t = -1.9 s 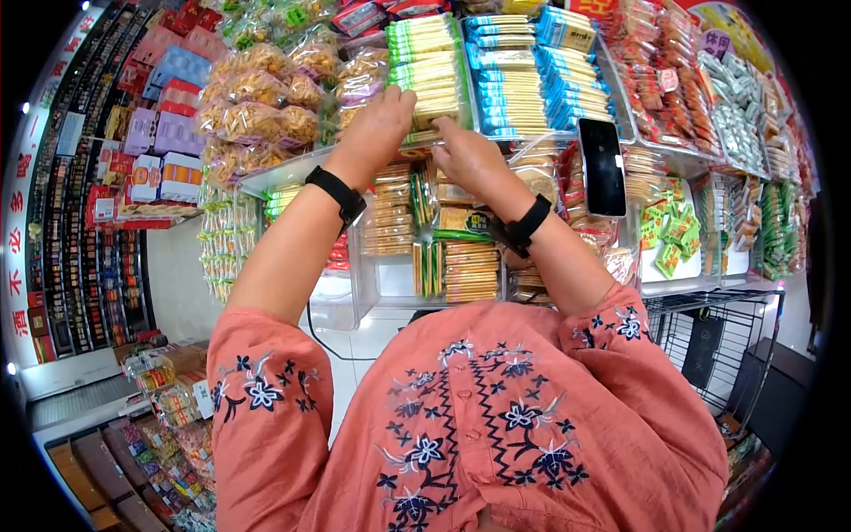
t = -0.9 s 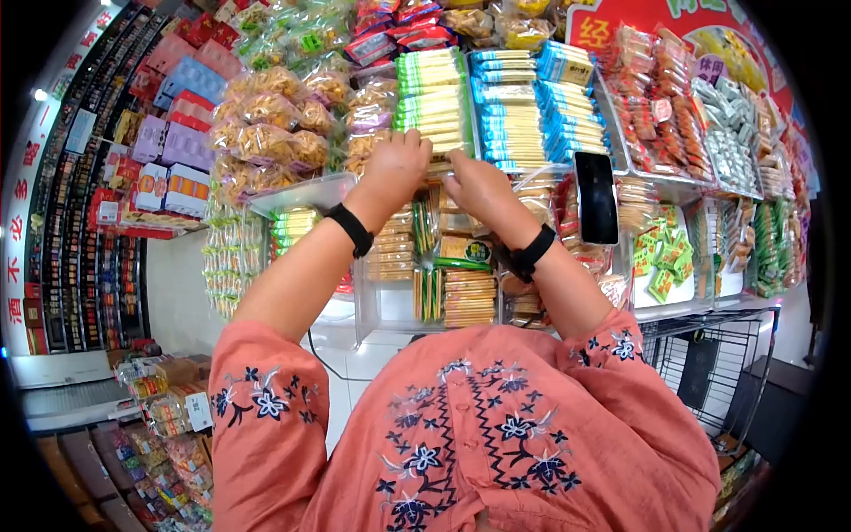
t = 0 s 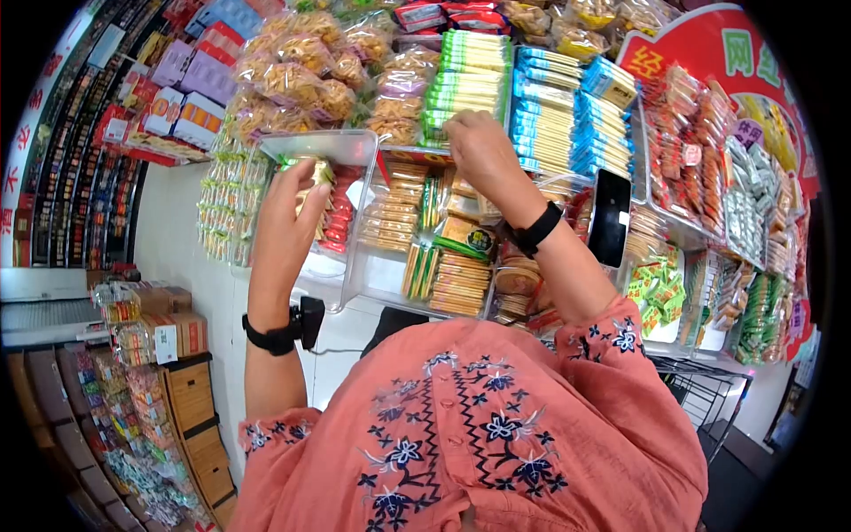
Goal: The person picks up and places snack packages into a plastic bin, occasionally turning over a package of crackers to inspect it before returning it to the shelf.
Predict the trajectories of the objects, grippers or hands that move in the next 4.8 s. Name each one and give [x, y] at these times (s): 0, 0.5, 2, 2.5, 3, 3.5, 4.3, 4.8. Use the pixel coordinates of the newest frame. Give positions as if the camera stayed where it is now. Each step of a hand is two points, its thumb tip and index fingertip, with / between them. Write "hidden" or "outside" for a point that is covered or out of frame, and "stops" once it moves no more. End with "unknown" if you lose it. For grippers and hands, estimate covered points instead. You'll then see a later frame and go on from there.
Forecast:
green and yellow cracker pack: hidden hidden [300, 223] [295, 193] [331, 154] [371, 123] [451, 20] [477, 18]
left hand: [323, 187]/[312, 165] [279, 215]/[275, 200] [293, 230]/[298, 226] [281, 210]/[281, 201] [302, 146]/[316, 142] [337, 122]/[348, 121] [311, 133]/[321, 122] [296, 154]/[308, 142]
right hand: [455, 138]/[450, 134] [452, 139]/[443, 127] [353, 177]/[355, 162] [363, 165]/[362, 151] [357, 139]/[361, 137] [416, 110]/[417, 116] [488, 22]/[496, 20] [504, 25]/[510, 21]

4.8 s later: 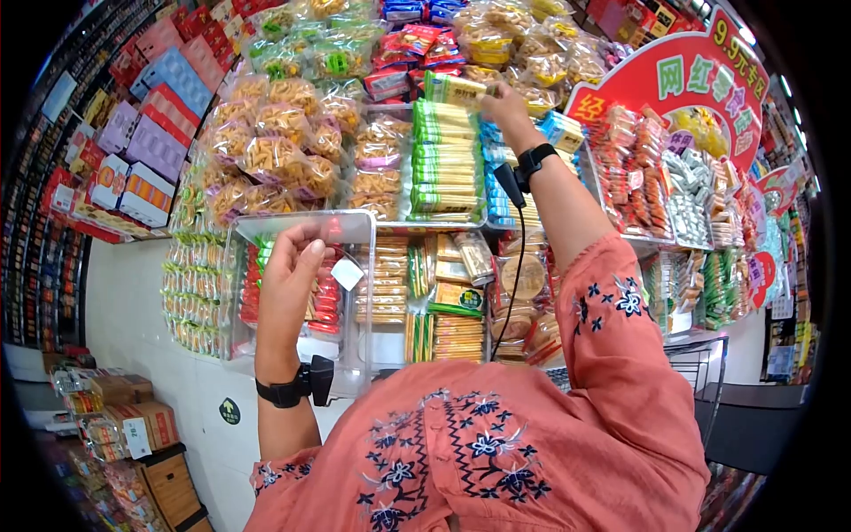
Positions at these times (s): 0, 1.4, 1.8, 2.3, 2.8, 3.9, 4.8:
left hand: [317, 243]/[322, 228] [327, 248]/[330, 240] [331, 251]/[333, 243] [325, 258]/[327, 249] [299, 265]/[305, 255] [292, 300]/[294, 292] [301, 317]/[306, 306]
right hand: [477, 95]/[481, 90] [473, 94]/[476, 80] [469, 98]/[475, 77] [466, 99]/[471, 83] [486, 83]/[490, 70] [266, 48]/[251, 41] [335, 269]/[326, 262]

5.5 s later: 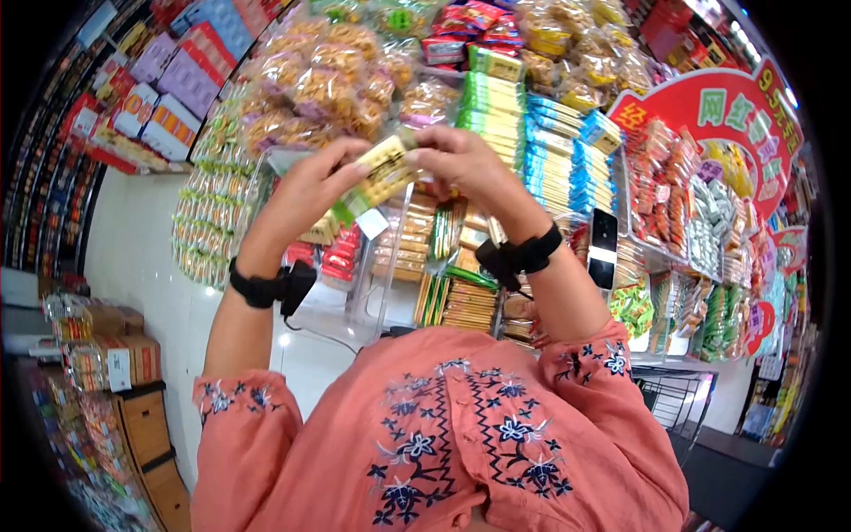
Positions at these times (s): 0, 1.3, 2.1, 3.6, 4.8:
green and yellow cracker pack: [376, 177] [506, 59] [496, 68] [488, 72] [488, 72]
left hand: [363, 168]/[367, 155] [349, 155]/[345, 141] [341, 165]/[339, 159] [303, 216]/[304, 209] [308, 254]/[311, 238]
right hand: [410, 156]/[406, 150] [533, 62]/[534, 58] [520, 71]/[526, 70] [386, 176]/[381, 177] [369, 210]/[367, 204]

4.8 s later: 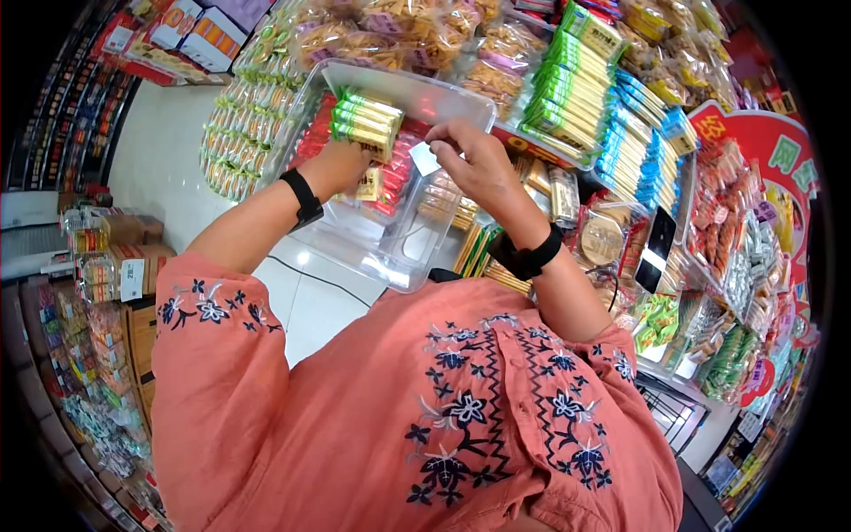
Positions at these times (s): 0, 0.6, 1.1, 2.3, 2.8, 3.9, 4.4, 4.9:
green and yellow cracker pack: [362, 146] [397, 129] [465, 106] [476, 117] [504, 97] [558, 101] [609, 58] [605, 30]
left hand: [350, 179]/[357, 163] [384, 110]/[389, 104] [430, 107]/[430, 100] [449, 114]/[448, 111] [479, 169]/[449, 144] [454, 165]/[447, 136] [476, 163]/[452, 131] [448, 140]/[428, 112]
right hand: [438, 145]/[436, 138] [458, 102]/[451, 98] [513, 98]/[511, 107] [520, 119]/[515, 109] [542, 109]/[538, 101] [599, 108]/[594, 103] [646, 77]/[643, 69] [634, 44]/[637, 41]

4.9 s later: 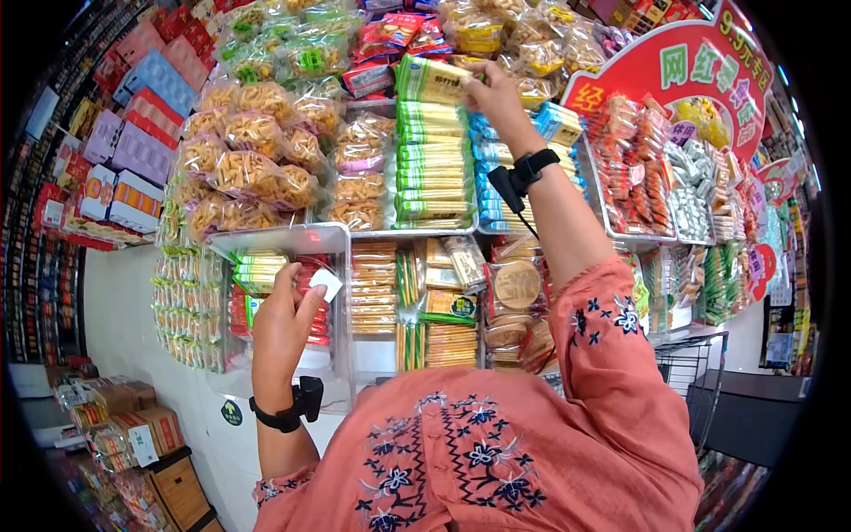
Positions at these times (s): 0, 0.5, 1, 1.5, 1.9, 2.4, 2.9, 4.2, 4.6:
green and yellow cracker pack: hidden hidden [267, 285] [267, 285] [269, 289] [270, 286] [298, 296] [430, 95] [430, 95]
left hand: [319, 291]/[297, 269] [311, 291]/[291, 272] [264, 293]/[249, 280] [245, 289]/[240, 271] [254, 289]/[256, 277] [252, 288]/[255, 283] [273, 306]/[275, 286] [273, 306]/[258, 285] [257, 322]/[244, 301]
right hand: [463, 79]/[466, 72] [454, 86]/[459, 74] [457, 89]/[459, 78] [379, 204]/[373, 191] [333, 273]/[328, 265] [338, 279]/[332, 269] [322, 286]/[315, 265] [456, 89]/[458, 87] [458, 92]/[465, 89]

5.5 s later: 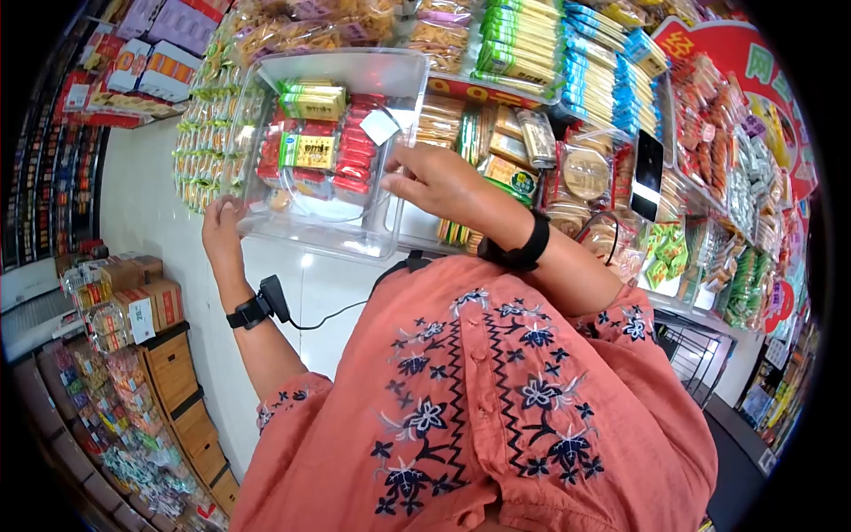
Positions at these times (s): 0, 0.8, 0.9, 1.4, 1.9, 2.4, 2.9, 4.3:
clear plastic bin: [327, 154] [282, 182] stops
left hand: [228, 204]/[228, 196] [212, 269]/[214, 260] [214, 269]/[215, 260] [199, 273]/[192, 269] [206, 279]/[198, 274] [236, 267]/[226, 258] [270, 284]/[262, 274] [219, 218]/[223, 210]
right hand: [389, 180]/[391, 160] [353, 198]/[350, 189] [358, 197]/[354, 186] [435, 166]/[433, 150] [438, 180]/[435, 166] [439, 182]/[436, 168] [444, 180]/[438, 165] [444, 160]/[442, 138]

